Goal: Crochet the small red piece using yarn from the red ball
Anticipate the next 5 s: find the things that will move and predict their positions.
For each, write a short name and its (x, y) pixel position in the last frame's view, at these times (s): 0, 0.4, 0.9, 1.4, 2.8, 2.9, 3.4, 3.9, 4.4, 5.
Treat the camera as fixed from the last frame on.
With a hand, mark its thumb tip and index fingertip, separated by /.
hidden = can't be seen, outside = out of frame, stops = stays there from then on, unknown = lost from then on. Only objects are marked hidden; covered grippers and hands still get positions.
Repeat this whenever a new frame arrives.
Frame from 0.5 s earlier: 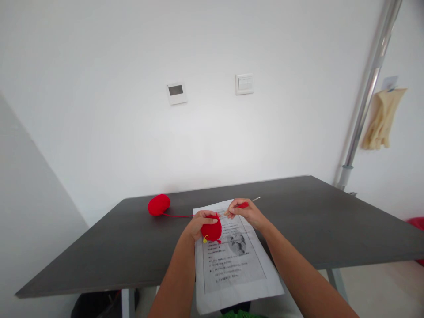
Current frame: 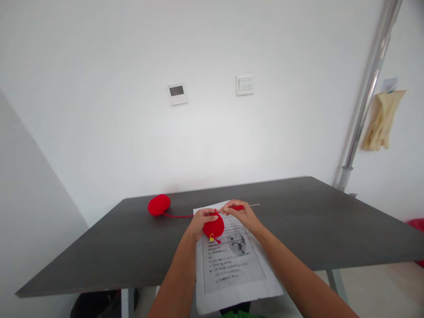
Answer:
crochet hook with red handle: (238, 208) (236, 211) (237, 209) (240, 209) (240, 210) (239, 210) (233, 215) (228, 220) stops
left hand: (219, 218)/(218, 213) (221, 218)/(221, 212) (218, 214)/(218, 211) (218, 215)/(218, 212) (219, 218)/(218, 213) (219, 218)/(218, 213) (217, 216)/(217, 211) (218, 215)/(218, 210) (214, 207)/(216, 206) (213, 209)/(214, 211)
right hand: (225, 209)/(223, 210) (223, 211)/(220, 214) (225, 209)/(223, 212) (225, 209)/(224, 214) (226, 211)/(224, 215) (226, 211)/(225, 215) (224, 212)/(222, 218) (220, 216)/(217, 219) stops

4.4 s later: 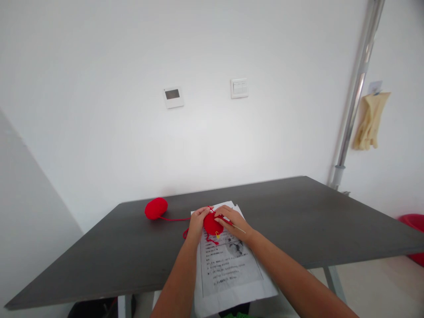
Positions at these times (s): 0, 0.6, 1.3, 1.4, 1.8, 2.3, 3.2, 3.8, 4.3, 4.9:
crochet hook with red handle: (228, 221) (227, 223) (227, 224) (227, 224) (226, 224) (228, 221) (236, 206) stops
left hand: (211, 208)/(214, 208) (211, 211)/(212, 212) (209, 210)/(210, 213) (210, 210)/(210, 212) (214, 213)/(213, 207) (214, 213)/(213, 205) (216, 214)/(215, 208) (215, 216)/(215, 210) (214, 217)/(215, 213) (211, 213)/(211, 208)
right hand: (217, 219)/(214, 220) (217, 219)/(213, 220) (217, 219)/(214, 221) (218, 219)/(215, 221) (218, 220)/(215, 220) (218, 217)/(214, 218) (225, 203)/(221, 210) (228, 201)/(224, 208) (229, 200)/(225, 208) (225, 203)/(219, 207)

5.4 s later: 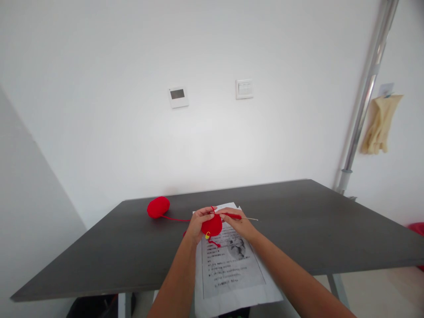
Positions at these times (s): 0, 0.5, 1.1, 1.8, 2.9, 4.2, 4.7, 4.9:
small red crochet piece with yellow stitch marker: (212, 225) (214, 225) (214, 221) (212, 222) (216, 225) (206, 229) (206, 232) (203, 231)
crochet hook with red handle: (235, 216) (234, 217) (231, 222) (231, 224) (236, 213) (237, 210) (238, 209) (252, 198)
left hand: (215, 215)/(215, 209) (217, 217)/(218, 206) (215, 210)/(216, 208) (214, 209)/(213, 210) (216, 212)/(217, 206) (214, 222)/(219, 214) (214, 223)/(219, 216) (211, 224)/(216, 217)
right hand: (221, 215)/(215, 214) (221, 216)/(218, 215) (221, 217)/(215, 216) (220, 219)/(213, 217) (223, 211)/(221, 215) (225, 212)/(222, 212) (226, 212)/(224, 213) (239, 201)/(236, 203)

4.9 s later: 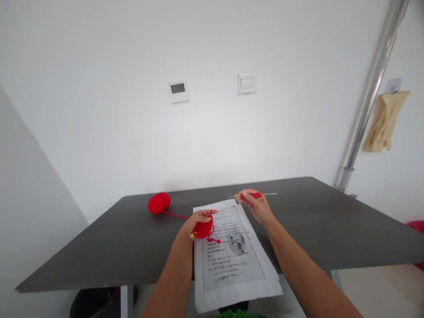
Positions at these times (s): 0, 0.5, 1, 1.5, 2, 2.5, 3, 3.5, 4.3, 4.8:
small red crochet piece with yellow stitch marker: (203, 227) (210, 226) (212, 224) (213, 226) (213, 225) (213, 225) (213, 223) (214, 224) (213, 227) (211, 221)
crochet hook with red handle: (253, 195) (245, 206) (233, 199) (223, 214) (222, 217) (222, 218) (221, 219) (223, 217) (222, 220) (238, 206)
left hand: (211, 221)/(217, 214) (218, 217)/(218, 209) (217, 214)/(217, 207) (217, 214)/(216, 208) (218, 215)/(217, 210) (216, 215)/(217, 209) (216, 215)/(216, 213) (217, 214)/(216, 215) (216, 217)/(215, 217) (214, 211)/(213, 211)
right hand: (241, 198)/(238, 200) (233, 206)/(229, 209) (225, 195)/(223, 205) (219, 212)/(215, 211) (220, 215)/(216, 212) (222, 215)/(217, 213) (223, 217)/(219, 214) (223, 215)/(219, 212) (223, 217)/(221, 216) (234, 194)/(225, 202)

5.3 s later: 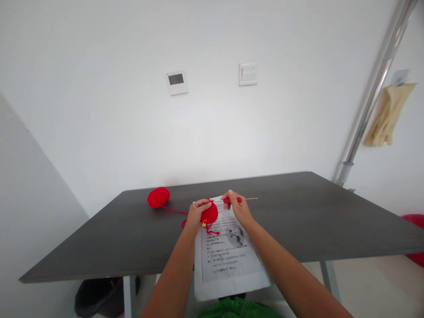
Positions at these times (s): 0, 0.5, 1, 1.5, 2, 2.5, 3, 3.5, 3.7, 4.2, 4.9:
crochet hook with red handle: (234, 201) (233, 201) (233, 201) (228, 211) (224, 213) (229, 206) (227, 209) (227, 207) (228, 207) (226, 209) (231, 201)
right hand: (229, 191)/(222, 201) (228, 192)/(222, 203) (227, 192)/(222, 202) (218, 204)/(216, 209) (215, 206)/(214, 210) (218, 200)/(217, 208) (217, 204)/(214, 206) (219, 203)/(213, 202) (219, 203)/(213, 202) (218, 205)/(211, 202) (219, 200)/(216, 201)

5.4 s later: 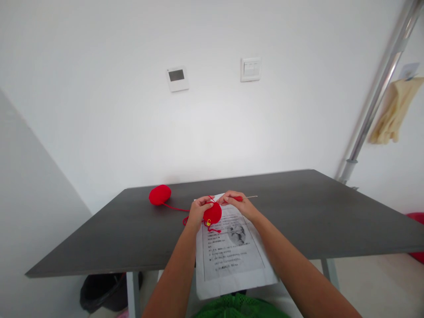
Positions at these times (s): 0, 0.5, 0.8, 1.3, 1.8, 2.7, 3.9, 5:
crochet hook with red handle: (237, 199) (236, 200) (232, 203) (230, 205) (228, 207) (226, 211) (238, 196) (239, 195)
left hand: (214, 204)/(214, 198) (214, 205)/(214, 198) (213, 205)/(213, 198) (213, 202)/(211, 195) (206, 195)/(210, 193) (207, 196)/(208, 195) (214, 205)/(214, 198) (215, 207)/(215, 202)
right hand: (224, 197)/(220, 202) (224, 199)/(219, 203) (221, 201)/(219, 207) (219, 204)/(215, 203) (218, 206)/(213, 203) (216, 208)/(211, 205) (227, 197)/(224, 201) (229, 197)/(227, 200)

